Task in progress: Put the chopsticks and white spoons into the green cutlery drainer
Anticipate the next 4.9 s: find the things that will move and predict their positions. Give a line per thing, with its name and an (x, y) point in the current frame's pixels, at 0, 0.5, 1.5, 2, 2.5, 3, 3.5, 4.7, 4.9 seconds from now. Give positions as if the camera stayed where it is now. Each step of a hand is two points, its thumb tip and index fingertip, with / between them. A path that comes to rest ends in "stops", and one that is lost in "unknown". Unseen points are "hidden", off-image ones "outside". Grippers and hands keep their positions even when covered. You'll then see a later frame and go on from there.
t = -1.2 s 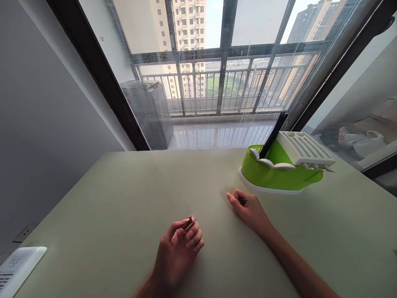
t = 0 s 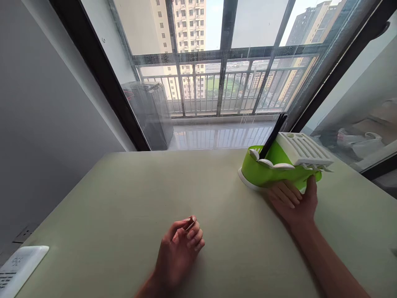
green cutlery drainer: (284, 166) (284, 165) (280, 164) (274, 164) (270, 167) (244, 173) (223, 184) (220, 185) (220, 185)
left hand: (189, 220)/(192, 226) (189, 220)/(192, 226) (190, 220)/(192, 226) (190, 220)/(192, 225) (190, 220)/(192, 226) (192, 220)/(194, 224) (192, 221)/(190, 231) (201, 229)/(199, 240) (215, 256)/(213, 260)
right hand: (309, 176)/(300, 199) (316, 180)/(308, 200) (297, 178)/(297, 197) (287, 175)/(283, 194) (282, 178)/(276, 202) (259, 185)/(252, 214) (244, 197)/(232, 233) (235, 209)/(237, 245) (221, 218)/(237, 247)

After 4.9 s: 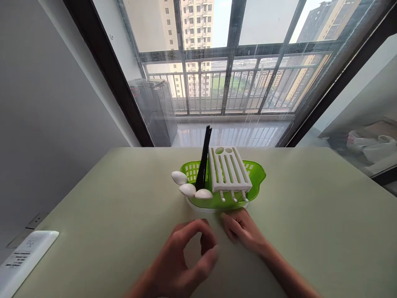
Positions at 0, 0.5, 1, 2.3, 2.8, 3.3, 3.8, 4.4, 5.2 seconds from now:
bunch of black chopsticks: (203, 163) (203, 163) (203, 163) (202, 158) (194, 159) (192, 163) (190, 164) (201, 158) (185, 154)
left hand: (213, 248)/(211, 252) (180, 141)/(167, 130) (200, 135)/(178, 126) (214, 144)/(205, 151) (200, 143)/(197, 153) (198, 154)/(198, 166) (196, 156)/(195, 167) (208, 146)/(203, 159) (183, 130)/(185, 141)
right hand: (221, 214)/(236, 242) (218, 221)/(232, 238) (218, 222)/(230, 237) (215, 221)/(228, 235) (214, 220)/(229, 230) (213, 220)/(230, 227) stops

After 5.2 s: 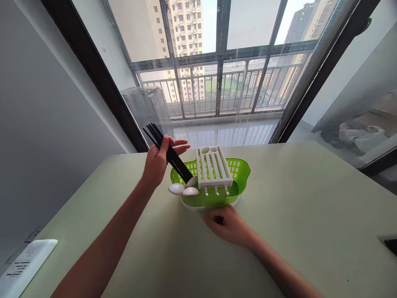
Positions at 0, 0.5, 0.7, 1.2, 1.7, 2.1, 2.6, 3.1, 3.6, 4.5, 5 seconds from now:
bunch of black chopsticks: (171, 156) (117, 166) (116, 196) (104, 229) (99, 236) (102, 240) stops
left hand: (170, 135)/(173, 144) (104, 164)/(93, 157) (110, 180)/(99, 173) (122, 197)/(118, 204) (120, 199)/(116, 207) (119, 202)/(116, 205) (122, 204)/(116, 204) (135, 189)/(131, 181) (187, 198)/(188, 181) (201, 190)/(197, 178) (198, 188)/(197, 186)

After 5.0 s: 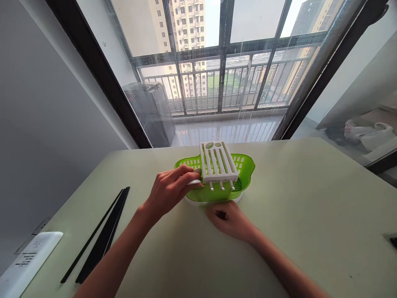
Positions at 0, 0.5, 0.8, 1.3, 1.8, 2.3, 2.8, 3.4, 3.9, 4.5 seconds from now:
bunch of white spoons: (192, 181) (184, 171) (173, 154) (160, 144) (150, 155) (141, 193) (136, 210) (145, 210) (149, 209) (154, 208)
left hand: (200, 183)/(199, 181) (185, 165)/(187, 167) (168, 139)/(171, 145) (139, 116)/(152, 127) (139, 125)/(148, 136) (143, 163)/(141, 177) (150, 179)/(144, 194) (161, 182)/(158, 190) stops

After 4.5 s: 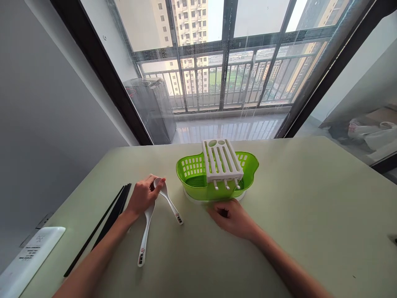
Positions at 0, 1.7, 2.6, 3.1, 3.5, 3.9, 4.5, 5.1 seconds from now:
green cutlery drainer: (216, 172) (217, 172) (152, 154) (139, 154) stops
left hand: (165, 180)/(161, 188) (247, 177)/(248, 159) (156, 148)/(160, 135) (153, 155)/(156, 139) (231, 210)/(238, 199) stops
right hand: (209, 209)/(227, 216) (213, 212)/(220, 217) (208, 210)/(226, 218) (207, 210)/(227, 218) (212, 215)/(216, 223) (214, 218)/(217, 228) stops

